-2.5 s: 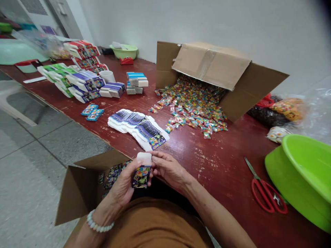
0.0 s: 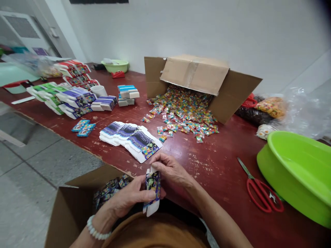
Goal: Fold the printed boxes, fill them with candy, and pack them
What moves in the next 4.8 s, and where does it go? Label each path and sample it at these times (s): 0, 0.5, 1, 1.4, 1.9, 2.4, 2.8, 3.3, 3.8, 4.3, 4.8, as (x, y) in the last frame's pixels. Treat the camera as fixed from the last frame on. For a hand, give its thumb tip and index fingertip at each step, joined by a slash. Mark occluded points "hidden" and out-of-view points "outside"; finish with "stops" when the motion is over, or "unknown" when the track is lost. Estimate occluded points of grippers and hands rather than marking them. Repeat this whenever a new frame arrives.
purple printed candy box: (153, 187) (142, 176) (143, 176) (146, 179) (144, 166) (148, 174) (145, 181) (144, 178) (143, 177) (146, 207) (122, 191)
colorful wrapped candy: (162, 138) (162, 138) (162, 138) (162, 138) (162, 138) (162, 138) (162, 138) (162, 138) (162, 138) (163, 140) (173, 139)
left hand: (157, 196)/(164, 190) (155, 175)/(154, 175) (151, 184)/(152, 177) (152, 190)/(156, 179) (155, 170)/(151, 167) (151, 168)/(144, 159) (147, 165)/(141, 159) (141, 157)/(154, 175) (142, 159)/(151, 174) (145, 193)/(146, 188) (115, 184)/(108, 182)
right hand: (152, 164)/(151, 165) (149, 171)/(150, 155) (148, 175)/(145, 172) (151, 195)/(147, 178) (151, 160)/(153, 167) (150, 160)/(150, 158) (147, 163)/(149, 162) (146, 163)/(147, 162) (145, 162)/(147, 164) (164, 144)/(158, 140) (171, 141)/(170, 140)

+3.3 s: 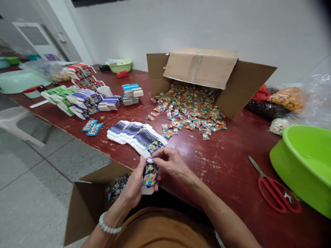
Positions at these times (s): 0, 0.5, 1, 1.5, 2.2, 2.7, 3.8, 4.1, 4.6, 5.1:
purple printed candy box: (150, 175) (149, 174) (153, 202) (130, 187) (138, 199) (132, 196) (134, 190) (134, 186) (135, 189) (115, 178)
colorful wrapped candy: (168, 136) (168, 136) (167, 137) (177, 136) (134, 184) (127, 187) hidden hidden hidden hidden
left hand: (146, 155)/(159, 172) (148, 156)/(157, 171) (151, 189)/(152, 184) (122, 180)/(116, 178) (137, 217)/(143, 195) (131, 179)/(143, 180) (134, 169)/(140, 166) (127, 160)/(147, 160) (134, 163)/(149, 165) (113, 169)/(110, 162)
right hand: (151, 160)/(152, 159) (150, 159)/(152, 161) (168, 142)/(163, 137) (176, 138)/(175, 137) (140, 181)/(138, 174) (138, 175)/(136, 169) (130, 179)/(134, 177) (133, 172)/(136, 176) (133, 176)/(138, 179) (154, 154)/(156, 143)

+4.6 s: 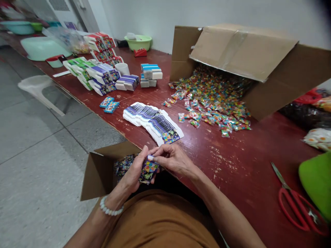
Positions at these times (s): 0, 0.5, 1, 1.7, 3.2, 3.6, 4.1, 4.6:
purple printed candy box: (148, 170) (129, 156) hidden hidden hidden hidden hidden hidden
purple printed candy box: (170, 136) (170, 136) (170, 135) (170, 154) (164, 161) (170, 151) (168, 167) (164, 166)
left hand: (151, 146)/(163, 150) (128, 148)/(124, 140) (163, 144)/(156, 129) (170, 141)/(182, 154) (179, 164)/(176, 161) (177, 157)/(162, 138) (170, 152)/(168, 153) (167, 146)/(175, 156)
right hand: (151, 158)/(154, 162) (169, 141)/(172, 129) (180, 131)/(182, 132) (188, 138)/(184, 141) (176, 155)/(176, 133) (176, 144)/(179, 136) (174, 150)/(174, 149) (170, 151)/(170, 153)

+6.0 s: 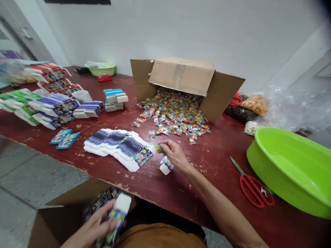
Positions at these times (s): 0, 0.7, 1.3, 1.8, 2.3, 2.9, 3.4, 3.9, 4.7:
purple printed candy box: (115, 222) (134, 200) (134, 205) (129, 204) (98, 197) hidden hidden hidden hidden
purple printed candy box: (167, 165) (167, 165) (167, 165) (167, 165) (167, 163) (159, 181) (139, 201) (138, 189) (132, 206)
colorful wrapped candy: (158, 149) (136, 195) hidden hidden hidden hidden hidden hidden hidden
left hand: (121, 218)/(125, 207) (139, 204)/(143, 184) (137, 183)/(144, 179) (121, 175)/(141, 171) (95, 181)/(99, 174) (151, 183)/(150, 170) (151, 208)/(154, 203) (142, 190)/(129, 172) (131, 179)/(143, 185)
right hand: (161, 144)/(158, 146) (140, 183)/(136, 185) (133, 186)/(134, 182) (129, 187)/(133, 191) (160, 167)/(166, 151) (165, 165)/(167, 161) (145, 186)/(147, 165) (140, 179)/(146, 167) (136, 182)/(138, 183)

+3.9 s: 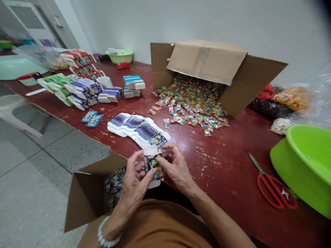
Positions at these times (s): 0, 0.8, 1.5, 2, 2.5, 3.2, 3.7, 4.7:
purple printed candy box: (154, 166) (150, 178) (154, 172) (155, 173) (150, 173) (135, 202) (149, 180) (148, 184)
colorful wrapped candy: (167, 123) (167, 123) (167, 123) (167, 123) (167, 123) (161, 140) (155, 160) hidden
left hand: (157, 168)/(145, 152) (148, 157)/(157, 164) (149, 153)/(162, 151) (152, 153)/(165, 161) (148, 151)/(158, 151) (130, 199)/(132, 188) (154, 182)/(155, 173) (151, 168)/(154, 163)
right hand: (156, 159)/(161, 149) (152, 160)/(153, 161) (157, 157)/(156, 160) (156, 159)/(156, 162) (153, 166)/(147, 163) (174, 129)/(171, 130) (158, 158)/(156, 158) (148, 172)/(148, 167)

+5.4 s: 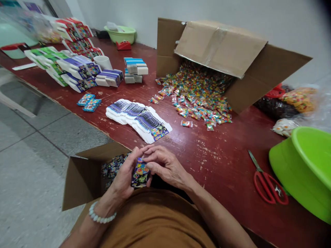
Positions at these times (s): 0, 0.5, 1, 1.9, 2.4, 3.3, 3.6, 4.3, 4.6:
purple printed candy box: (159, 132) (159, 132) (153, 159) (153, 155) (152, 166) (150, 163) (152, 166) (153, 167) (141, 183)
left hand: (145, 148)/(156, 146) (111, 147)/(109, 140) (149, 153)/(157, 152) (155, 155)/(141, 140) (154, 150)/(153, 150) (149, 145)/(159, 153) (154, 147)/(160, 146) (157, 155)/(157, 150) (142, 181)/(139, 176)
right hand: (145, 166)/(144, 167) (162, 132)/(170, 124) (163, 139)/(164, 139) (157, 144)/(162, 133) (155, 148)/(157, 144) (153, 148)/(153, 150) (156, 152)/(158, 154) (164, 145)/(158, 143) (186, 123)/(188, 120)

